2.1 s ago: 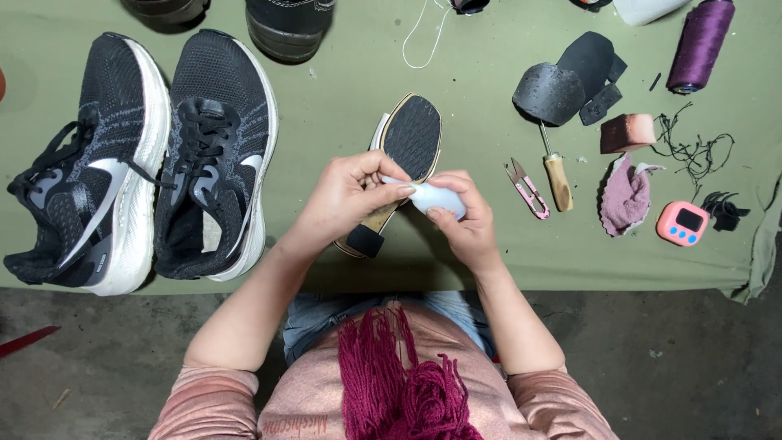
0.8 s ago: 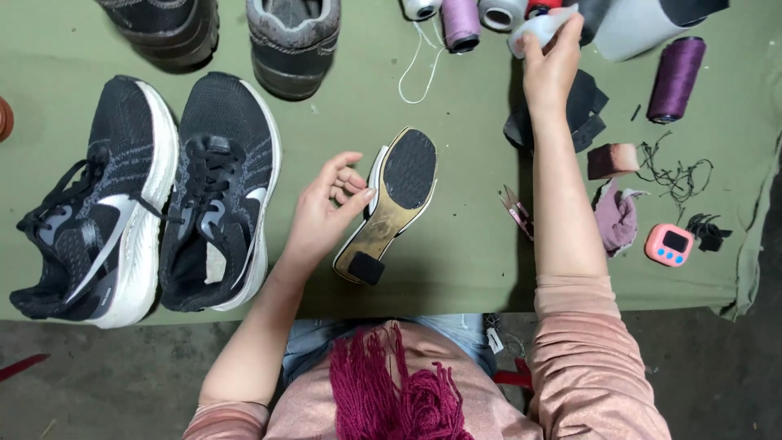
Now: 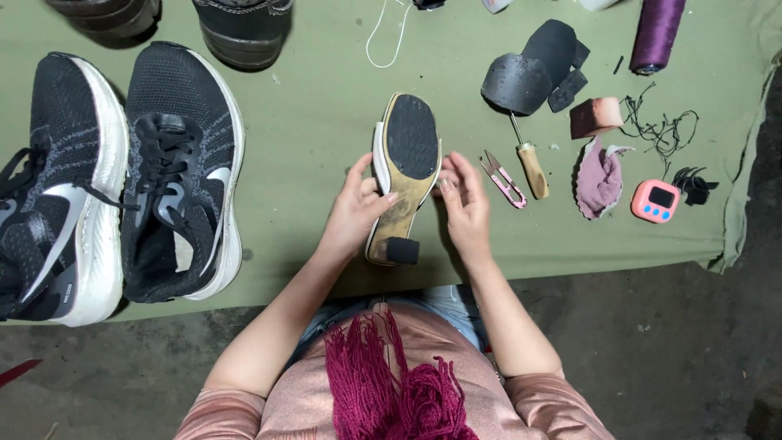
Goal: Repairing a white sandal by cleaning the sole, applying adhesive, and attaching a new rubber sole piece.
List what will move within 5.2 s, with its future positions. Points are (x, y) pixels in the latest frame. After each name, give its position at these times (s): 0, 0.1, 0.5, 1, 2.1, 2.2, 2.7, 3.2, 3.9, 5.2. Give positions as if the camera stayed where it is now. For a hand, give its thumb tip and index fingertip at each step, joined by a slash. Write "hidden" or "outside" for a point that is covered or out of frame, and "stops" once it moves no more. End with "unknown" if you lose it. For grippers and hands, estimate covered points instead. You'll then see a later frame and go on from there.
white heeled sandal: (404, 178) (410, 179) (410, 178) (406, 177) (392, 179) (390, 176) (385, 176) (391, 182) (380, 178) (382, 215)
black rubber sole piece: (516, 83) (516, 83) (516, 83) (516, 83) (516, 83) (516, 83) (516, 83) (516, 83) (508, 111) (402, 174)
left hand: (399, 197)/(372, 153) (406, 197)/(378, 151) (402, 196)/(375, 150) (398, 193)/(372, 149) (384, 176)/(361, 133) (384, 174)/(361, 132) (387, 180)/(362, 131) (392, 185)/(361, 137) (394, 187)/(363, 141) (367, 163)/(366, 154)
right hand: (447, 182)/(454, 155) (451, 187)/(451, 161) (442, 190)/(447, 161) (557, 152)/(560, 155) (632, 71)/(625, 69) (634, 86)/(628, 94) (654, 191)/(666, 182) (434, 173)/(431, 159) (541, 109)/(545, 99) (439, 186)/(445, 174)

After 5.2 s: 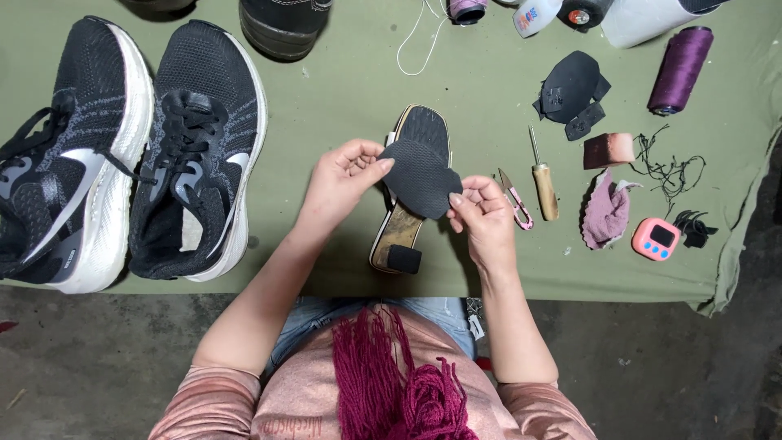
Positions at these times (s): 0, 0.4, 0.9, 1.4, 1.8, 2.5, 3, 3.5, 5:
black rubber sole piece: (420, 178) (417, 174) (403, 153) (396, 158) (411, 180) (398, 173) (423, 187) (432, 201) (420, 199)
pink thread snips: (517, 202) (517, 202) (517, 202) (517, 202) (517, 202) (511, 189) (479, 228) (469, 213) (507, 200)
left hand: (387, 164)/(387, 155) (388, 149)/(386, 137) (387, 146)/(377, 118) (392, 161)/(369, 112) (409, 186)/(396, 133) (396, 174)/(380, 127) (416, 189)/(404, 142) (426, 203)/(417, 159) (414, 199)/(407, 159)
right hand: (453, 195)/(461, 184) (448, 203)/(458, 188) (503, 192)/(519, 167) (570, 198)/(579, 186) (450, 181)/(448, 174) (502, 194)/(525, 172) (488, 200)/(470, 188) (470, 210)/(447, 189) (512, 195)/(496, 184)

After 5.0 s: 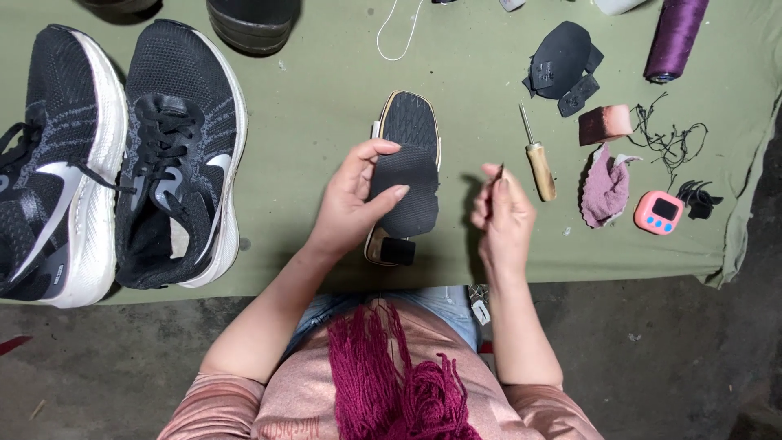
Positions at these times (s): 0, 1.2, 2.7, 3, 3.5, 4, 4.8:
black rubber sole piece: (406, 189) (425, 135) (406, 132) stops
pink thread snips: (497, 183) (518, 195) stops
left hand: (401, 190)/(390, 149) (392, 171)/(382, 144) (384, 170)/(393, 164) (387, 171)/(396, 167) (386, 168)/(395, 167) (387, 173)/(400, 168) (391, 171)/(402, 171)
right hand: (503, 178)/(486, 168) (463, 100)/(463, 99) (428, 96)/(430, 96) (427, 96)/(430, 97) (428, 99)/(429, 94) (428, 98)/(428, 93) (413, 98)/(413, 89)

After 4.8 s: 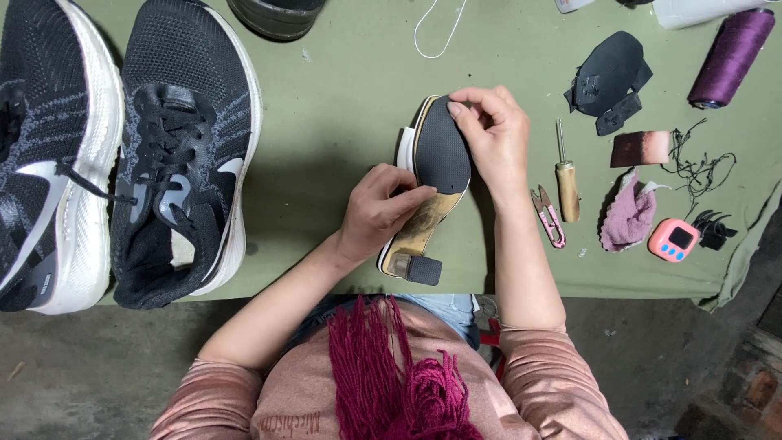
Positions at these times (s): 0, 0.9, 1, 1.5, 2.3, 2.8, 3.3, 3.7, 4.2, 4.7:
white heeled sandal: (428, 196) (423, 207) (421, 223) (416, 255) (412, 244) (406, 227) (411, 228) (413, 225) (417, 207) (406, 224)
black rubber sole piece: (442, 145) (436, 174) (432, 197) (427, 240) (420, 222) (409, 190) (419, 187) (421, 184) (427, 162) (401, 166)
left hand: (423, 190)/(435, 192) (412, 178)/(396, 136) (410, 175)/(406, 128) (421, 202)/(421, 187) (427, 164)/(424, 179) (401, 129)/(405, 154) (394, 157)/(407, 128) (423, 208)/(404, 139) (431, 211)/(419, 123) (420, 220)/(383, 155)
right hand: (452, 106)/(454, 96) (451, 127)/(446, 99) (446, 155)/(449, 108) (436, 225)/(458, 161) (452, 181)/(438, 159) (434, 177)/(429, 139) (432, 189)/(442, 139) (436, 179)/(449, 136) (440, 193)/(465, 143) (391, 185)/(404, 100)

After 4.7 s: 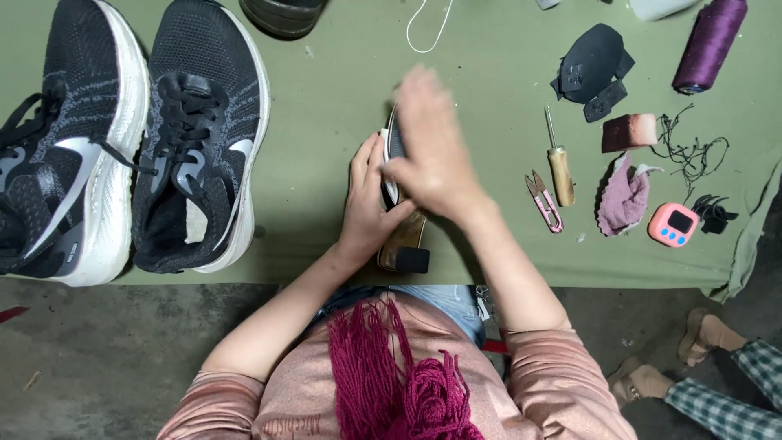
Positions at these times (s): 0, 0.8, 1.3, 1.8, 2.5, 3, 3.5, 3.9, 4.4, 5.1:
white heeled sandal: (403, 202) (409, 187) (423, 191) (417, 181) (405, 174) (390, 159) stops
black rubber sole piece: (396, 144) (418, 143) (440, 148) (457, 147) (443, 160) (444, 150) stops
wooden-handled awl: (558, 166) (558, 166) (558, 166) (573, 163) (480, 115) (517, 134) (529, 169) (543, 136) (511, 110) (531, 121)
left hand: (416, 199)/(380, 138) (419, 198)/(403, 147) (424, 238)/(403, 137) (380, 277)/(353, 172) (372, 215)/(369, 182) (362, 200)/(301, 170) (440, 188)/(435, 122) (443, 183)/(432, 121) (443, 175)/(428, 126) (440, 184)/(428, 123)
right hand: (388, 167)/(397, 84) (528, 342)/(540, 321) (586, 162)/(623, 140) (578, 155)/(590, 137) (463, 114)/(469, 103) (532, 124)/(539, 117) (547, 163)/(539, 162) (563, 130)/(554, 123) (532, 101)/(521, 95) (562, 114)/(549, 104)

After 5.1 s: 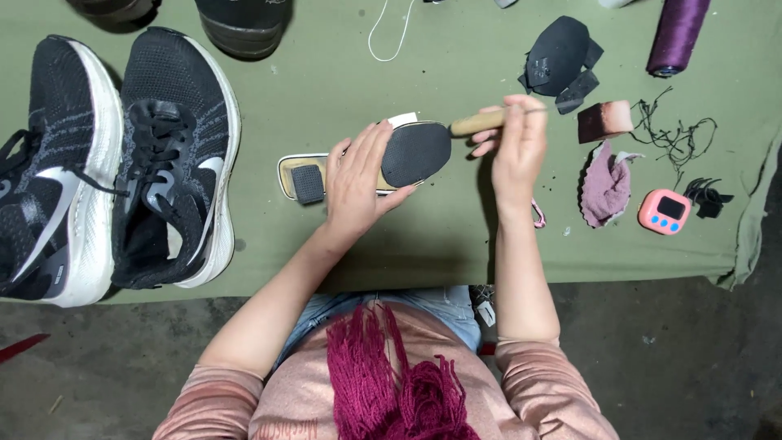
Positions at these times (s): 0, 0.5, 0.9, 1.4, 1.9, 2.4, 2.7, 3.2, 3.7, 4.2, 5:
black rubber sole piece: (417, 154) (411, 155) (401, 163) (394, 157) (411, 155) (416, 154) (416, 155) (414, 154) (414, 155) (395, 166) (384, 166)
wooden-handled awl: (492, 119) (463, 106) (419, 119) (403, 156) (446, 180) (475, 174) (489, 161) (495, 132) (518, 140) (397, 126) (379, 140)
left hand: (414, 187)/(393, 128) (415, 185)/(367, 121) (415, 186)/(346, 126) (407, 193)/(349, 124) (408, 190)/(363, 124) (404, 194)/(397, 133) (404, 191)/(397, 133) (405, 192)/(387, 129) (407, 191)/(381, 130) (389, 204)/(388, 171) (384, 207)/(389, 185)
right hand: (521, 109)/(509, 100) (479, 97)/(469, 91) (426, 110)/(418, 101) (399, 154)/(389, 144) (449, 175)/(439, 168) (486, 171)/(480, 163) (510, 155)/(500, 146) (517, 117)/(509, 108) (531, 117)/(528, 108) (392, 123)/(387, 109) (376, 138)/(370, 124)

